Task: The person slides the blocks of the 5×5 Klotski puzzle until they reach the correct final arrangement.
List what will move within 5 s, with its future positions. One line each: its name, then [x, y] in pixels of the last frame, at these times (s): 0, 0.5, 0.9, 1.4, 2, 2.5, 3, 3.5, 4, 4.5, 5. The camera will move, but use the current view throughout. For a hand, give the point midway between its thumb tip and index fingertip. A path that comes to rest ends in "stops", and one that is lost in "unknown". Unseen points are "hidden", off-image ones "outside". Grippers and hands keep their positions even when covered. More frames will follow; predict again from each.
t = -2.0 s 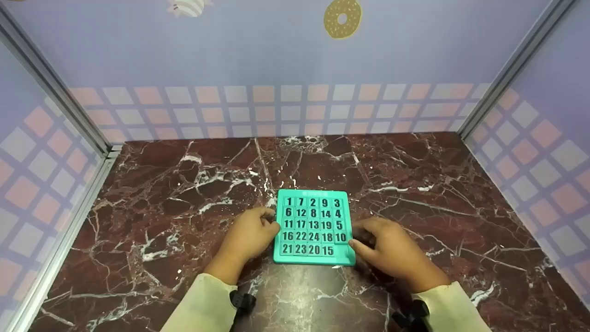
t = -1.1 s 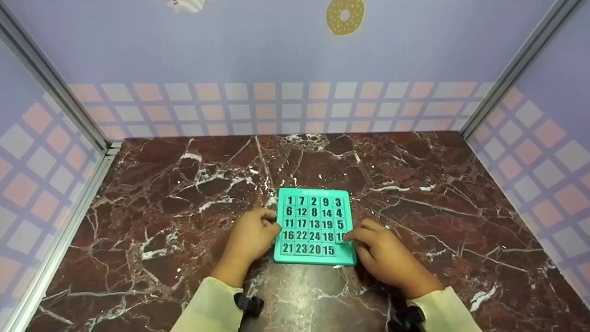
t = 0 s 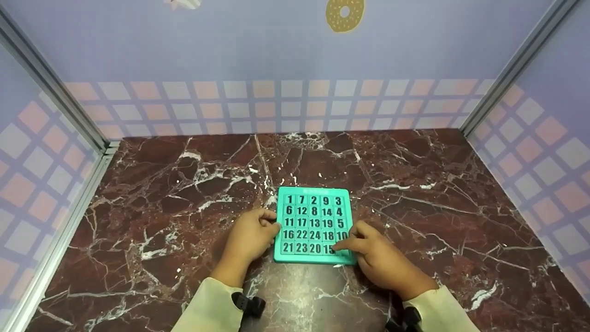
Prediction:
teal number 15 tile: [329, 249] [329, 249] [336, 249] [343, 250] hidden hidden hidden hidden hidden hidden hidden
teal number 20 tile: [315, 248] [315, 248] [315, 248] [315, 248] [315, 248] [315, 248] [315, 248] [321, 248] [326, 249] stops
right hand: [339, 245] [337, 246] [343, 245] [349, 244] [334, 243] [317, 248] [313, 253] [316, 253] [321, 252] [330, 248] [333, 245]

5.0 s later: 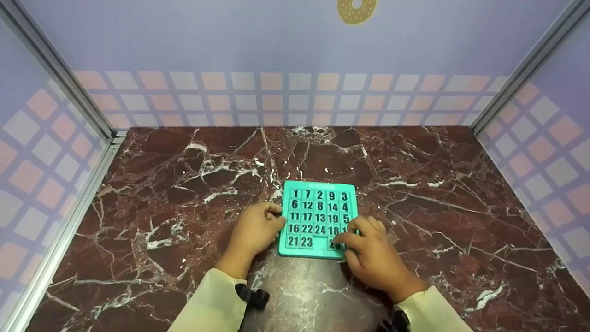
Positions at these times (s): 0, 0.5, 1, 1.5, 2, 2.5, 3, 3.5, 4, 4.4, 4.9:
teal number 24 tile: [320, 230] [320, 230] [319, 232] [320, 237] [319, 241] stops
right hand: [338, 241] [328, 232] [326, 232] [327, 237] [327, 239] [327, 241] [326, 242] [337, 231] [345, 227] stops

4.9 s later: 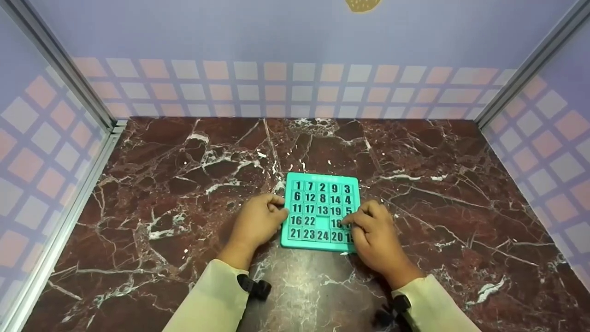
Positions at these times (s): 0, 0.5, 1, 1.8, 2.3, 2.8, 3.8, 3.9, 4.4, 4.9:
teal number 18 tile: [336, 223] [336, 223] [336, 223] [336, 224] [330, 223] [324, 222] stops
right hand: [346, 220] [345, 221] [345, 220] [343, 223] [338, 224] [334, 225] [342, 221] [349, 218] [356, 219] [355, 221]

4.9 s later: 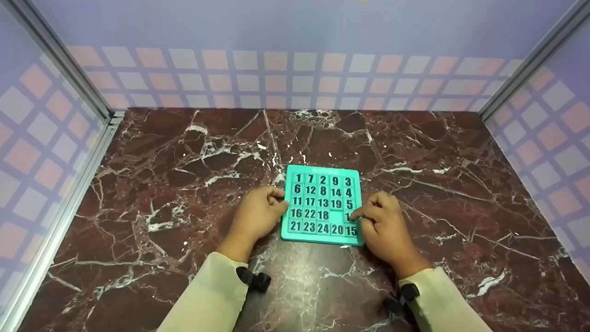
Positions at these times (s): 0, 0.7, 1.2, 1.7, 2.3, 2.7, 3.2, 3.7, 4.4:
teal number 19 tile: [336, 204] [335, 205] [335, 205] [336, 210] [337, 216] stops
right hand: [356, 214] [344, 206] [341, 209] [341, 213] [343, 217] [343, 218] [343, 211] [343, 198] [340, 194]

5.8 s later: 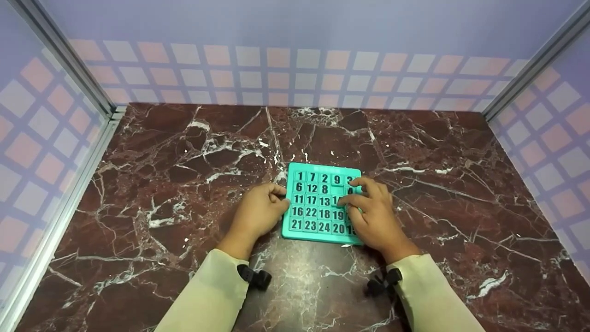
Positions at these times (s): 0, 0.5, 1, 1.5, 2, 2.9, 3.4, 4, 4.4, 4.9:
right hand: [341, 201] [341, 202] [341, 203] [342, 202] [343, 192] [342, 181] [342, 184] [342, 188] [342, 189] [350, 181]

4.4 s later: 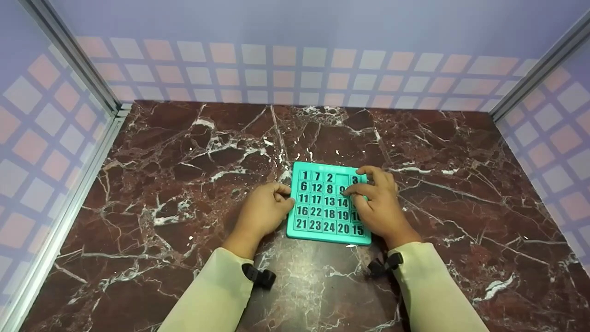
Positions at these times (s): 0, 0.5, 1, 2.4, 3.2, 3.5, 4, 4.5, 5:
teal number 3 tile: [355, 180] [354, 180] [352, 179] [342, 179] stops
right hand: [348, 189] [355, 181] stops

